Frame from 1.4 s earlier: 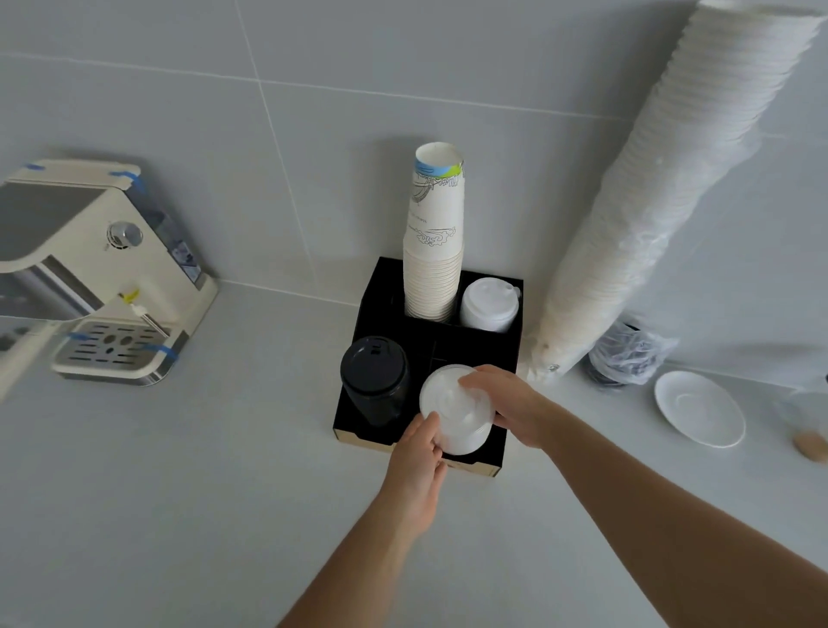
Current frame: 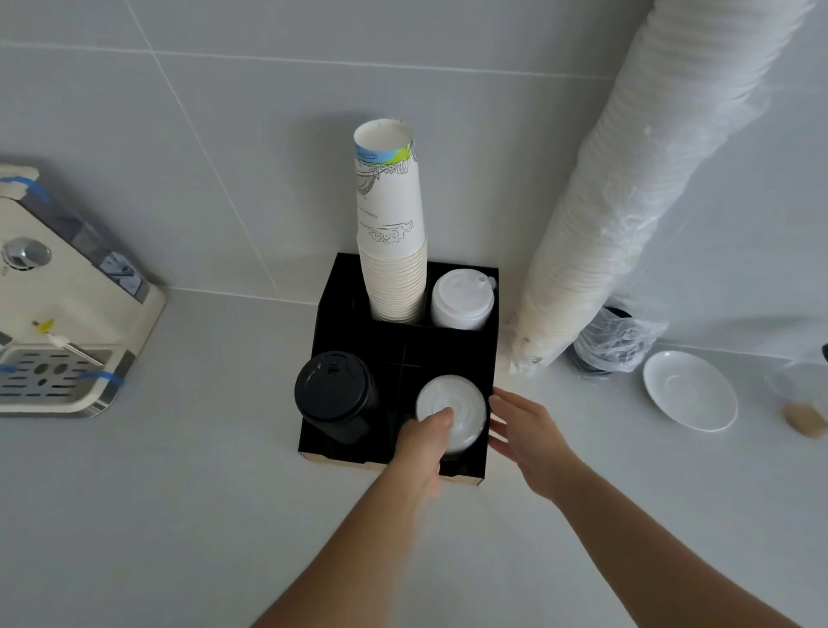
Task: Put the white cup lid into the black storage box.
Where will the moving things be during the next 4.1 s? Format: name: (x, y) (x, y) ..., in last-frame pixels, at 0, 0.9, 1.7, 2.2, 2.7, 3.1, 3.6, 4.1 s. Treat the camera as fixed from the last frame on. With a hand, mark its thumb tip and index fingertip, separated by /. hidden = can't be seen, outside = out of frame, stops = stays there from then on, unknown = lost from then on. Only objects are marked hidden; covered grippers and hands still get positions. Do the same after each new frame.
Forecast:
stack of black cup lids: (336, 395) (336, 395) (338, 396) (356, 384) (358, 383) (349, 385) (345, 375) (345, 375)
left hand: (452, 410)/(440, 420) (459, 405)/(439, 412) (322, 400)/(322, 403) (333, 364)/(336, 364) (340, 348)/(343, 354) (332, 345)/(342, 351) (338, 313)/(328, 299) (448, 317)/(443, 323)
right hand: (490, 406)/(471, 400) (499, 393)/(488, 397) (356, 363)/(353, 337) (376, 366)/(383, 362) (375, 363)/(381, 359) (387, 356)/(391, 342) (453, 328)/(455, 315) (474, 316)/(482, 292)

